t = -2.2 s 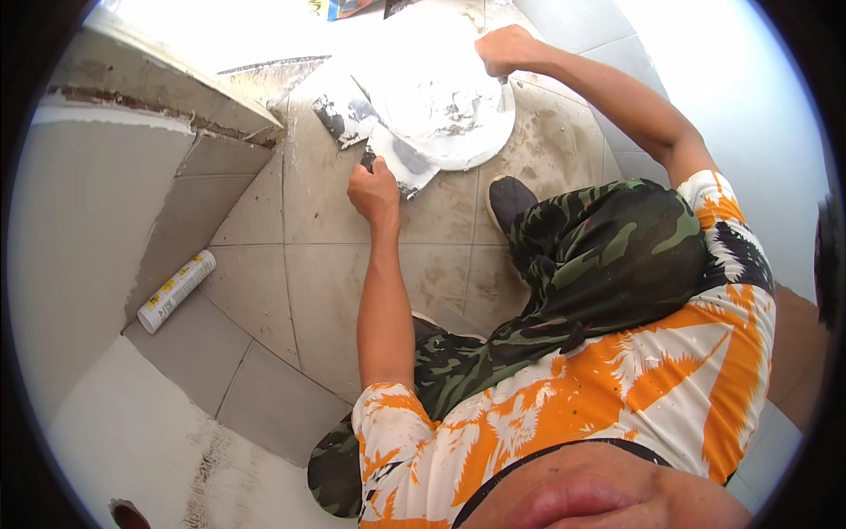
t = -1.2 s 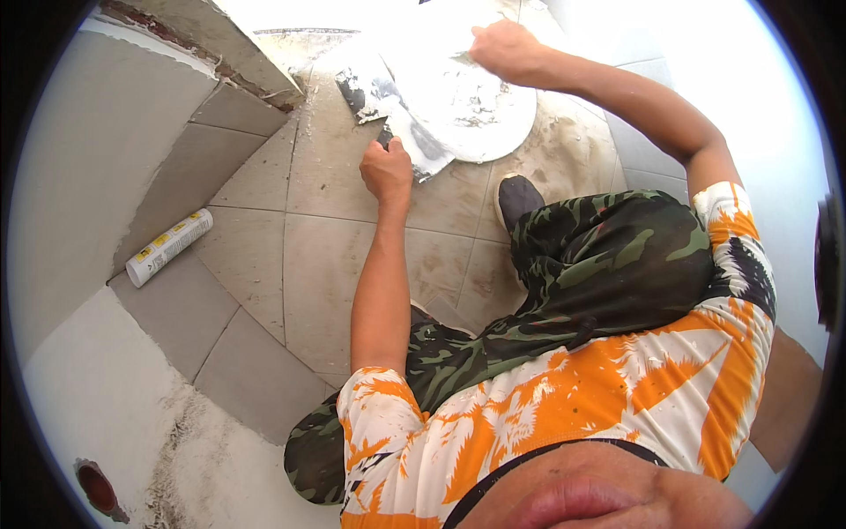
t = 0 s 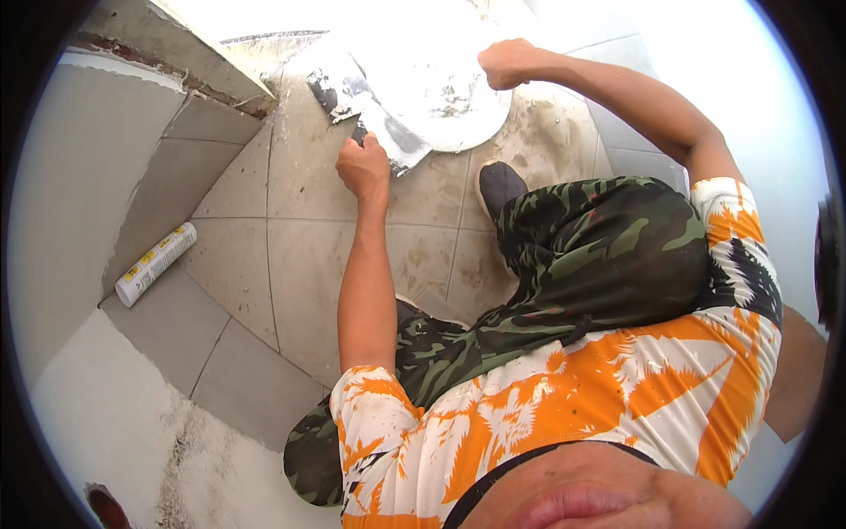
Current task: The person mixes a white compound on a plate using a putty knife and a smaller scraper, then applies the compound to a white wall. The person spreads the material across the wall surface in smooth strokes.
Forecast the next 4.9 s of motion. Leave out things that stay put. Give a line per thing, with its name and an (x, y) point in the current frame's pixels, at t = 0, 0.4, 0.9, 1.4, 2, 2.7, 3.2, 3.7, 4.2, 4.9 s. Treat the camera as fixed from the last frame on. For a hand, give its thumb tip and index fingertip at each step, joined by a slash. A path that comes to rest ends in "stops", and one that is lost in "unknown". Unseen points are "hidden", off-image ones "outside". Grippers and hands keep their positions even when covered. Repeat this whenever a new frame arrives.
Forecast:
white and yellow caulk tube: (156, 263) (156, 263) (156, 263) (156, 263) (156, 263) (156, 263) (156, 263) (156, 263) (156, 263) (163, 238)
putty knife with dark handle: (484, 74) (479, 85) (445, 103) (459, 108) (448, 81) (466, 64) (479, 62) (480, 58) (502, 74) (472, 65)
left hand: (369, 134)/(365, 151) (369, 132)/(366, 149) (369, 131)/(365, 145) (369, 133)/(366, 148) (370, 133)/(366, 149) (368, 134)/(364, 151) (378, 126)/(375, 148) (373, 134)/(373, 154) (185, 225)/(184, 272) (183, 224)/(163, 230)
right hand: (505, 71)/(508, 71) (511, 87)/(510, 85) (471, 96)/(468, 92) (470, 86)/(477, 80) (461, 59)/(465, 62) (485, 46)/(487, 50) (484, 56)/(502, 57) (482, 55)/(499, 53) (515, 78)/(514, 69) (485, 44)/(481, 41)

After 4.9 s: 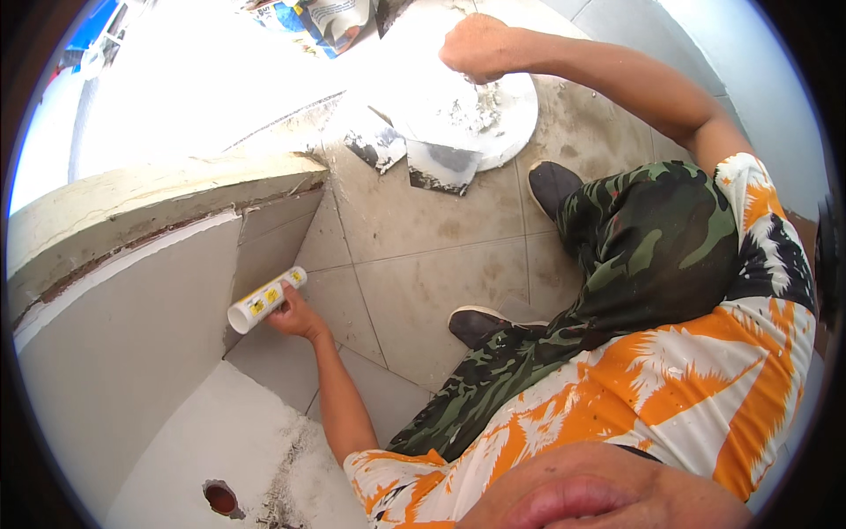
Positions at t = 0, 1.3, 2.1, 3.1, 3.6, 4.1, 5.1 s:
white and yellow caulk tube: (267, 299) (428, 118) (293, 282) (268, 316) stops
putty knife with dark handle: (481, 86) (509, 74) (462, 81) (455, 66) (456, 73) (461, 95) (490, 131)
left hand: (282, 284)/(267, 291) (419, 160)/(405, 126) (305, 260)/(289, 281) (270, 299)/(266, 318) (271, 298)/(269, 316) (449, 184)/(409, 180) (416, 176)/(414, 175)
right hand: (483, 61)/(479, 59) (521, 73)/(532, 70) (461, 66)/(465, 70) (452, 46)/(456, 51) (452, 53)/(453, 54) (477, 73)/(475, 71) (519, 115)/(519, 112)

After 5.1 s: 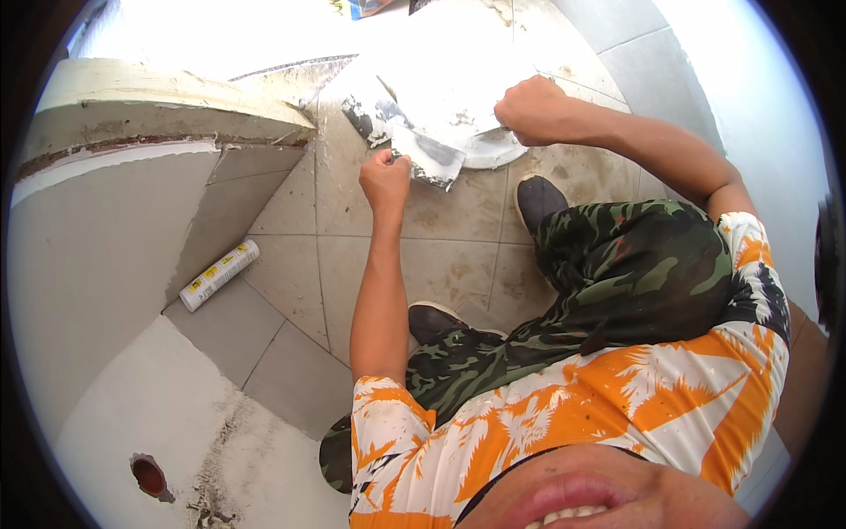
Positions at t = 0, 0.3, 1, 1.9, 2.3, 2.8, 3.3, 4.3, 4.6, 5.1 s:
wide metal scraper with black grip edge: (427, 155) (429, 157) (487, 127) (435, 106) (469, 105) (445, 87) (407, 133) (437, 163) (437, 168) (442, 163)
putty knife with dark handle: (496, 130) (482, 114) (506, 106) (514, 92) (518, 99) (553, 83) (522, 108) (454, 96) (462, 113) (464, 121)
left hand: (405, 157)/(402, 156) (405, 152)/(403, 149) (455, 106)/(458, 121) (407, 119)/(410, 123) (431, 96)/(440, 104) (426, 113)/(428, 114) (368, 131)/(372, 136) (408, 152)/(410, 157) (409, 158)/(415, 171) (415, 152)/(416, 161)
right hand: (528, 121)/(528, 118) (515, 100)/(515, 97) (526, 119)/(519, 108) (523, 87)/(524, 96) (534, 97)/(534, 107) (573, 87)/(573, 98) (537, 117)/(539, 119) (476, 85)/(466, 77) (478, 116)/(468, 108) (480, 108)/(491, 106)

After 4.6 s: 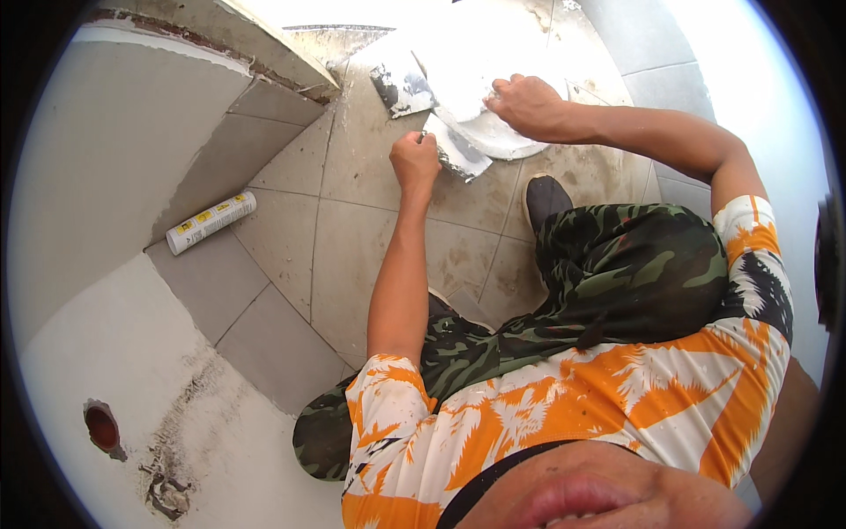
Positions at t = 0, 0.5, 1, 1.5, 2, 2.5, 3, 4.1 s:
putty knife with dark handle: (489, 102) (490, 110) (509, 80) (514, 83) (500, 52) (504, 53) (512, 92) (518, 69)
left hand: (429, 136)/(432, 149) (435, 132)/(434, 141) (435, 129)/(435, 137) (437, 129)/(438, 139) (438, 129)/(438, 138) (439, 127)/(439, 135) (439, 134)/(440, 142) (439, 126)/(440, 133)
right hand: (505, 107)/(496, 99) (508, 100)/(519, 100) (532, 73)/(542, 71) (533, 78)/(539, 78) (509, 39)/(516, 44) (520, 43)/(527, 46) (538, 86)/(541, 86) (534, 63)/(537, 66)

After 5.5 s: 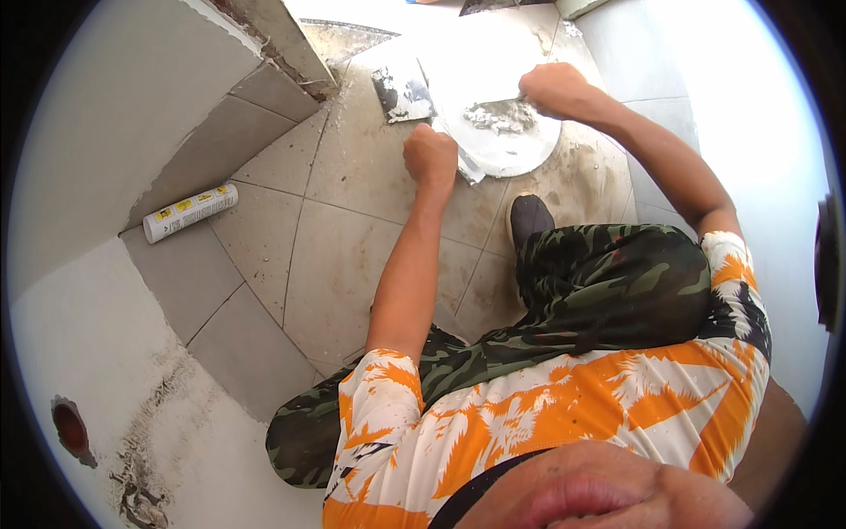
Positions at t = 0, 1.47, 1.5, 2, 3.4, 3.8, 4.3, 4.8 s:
putty knife with dark handle: (517, 98) (533, 80) (538, 78) (549, 91) (554, 86) (510, 97) (514, 95) (513, 80)
right hand: (538, 93)/(540, 94) (542, 73)/(542, 75) (545, 67)/(544, 70) (568, 97)/(569, 104) (563, 89)/(568, 89) (537, 96)/(538, 101) (525, 98)/(531, 99) (537, 72)/(539, 72)

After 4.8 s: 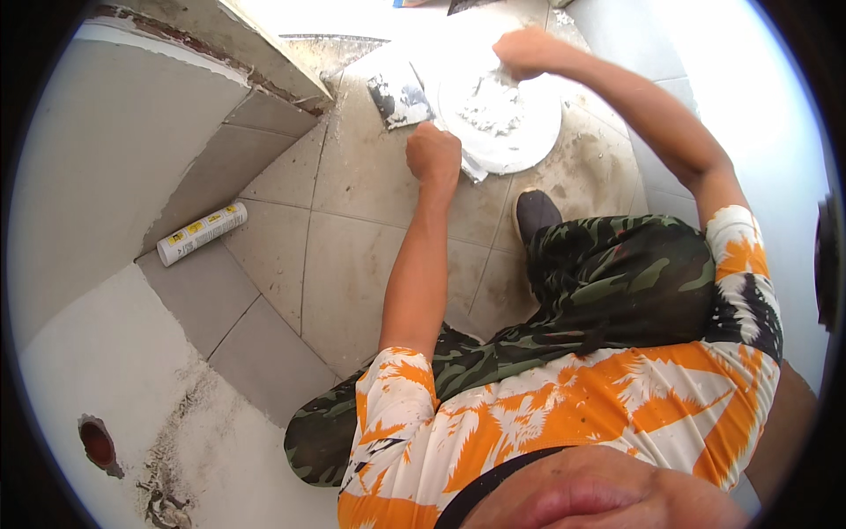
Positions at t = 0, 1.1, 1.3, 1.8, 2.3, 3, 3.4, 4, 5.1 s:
wide metal scraper with black grip edge: (468, 160) (468, 163) (466, 160) (469, 162) (466, 161) (463, 155) (449, 121) (413, 125) (434, 149)
putty knife with dark handle: (504, 75) (507, 102) (519, 109) (523, 112) (519, 98) (504, 80) (526, 97) (519, 77) (516, 106)
left hand: (442, 135)/(438, 142) (442, 134)/(437, 139) (439, 135)/(435, 140) (441, 132)/(435, 137) (441, 135)/(434, 139) (436, 134)/(433, 141) (409, 115)/(416, 124) (378, 118)/(382, 125) (406, 125)/(403, 138)
right hand: (527, 65)/(529, 65) (525, 91)/(527, 90) (553, 100)/(549, 102) (551, 106)/(549, 103) (547, 93)/(545, 88) (530, 84)/(529, 81) (549, 107)/(545, 92) (544, 75)/(546, 72) (538, 97)/(545, 99)

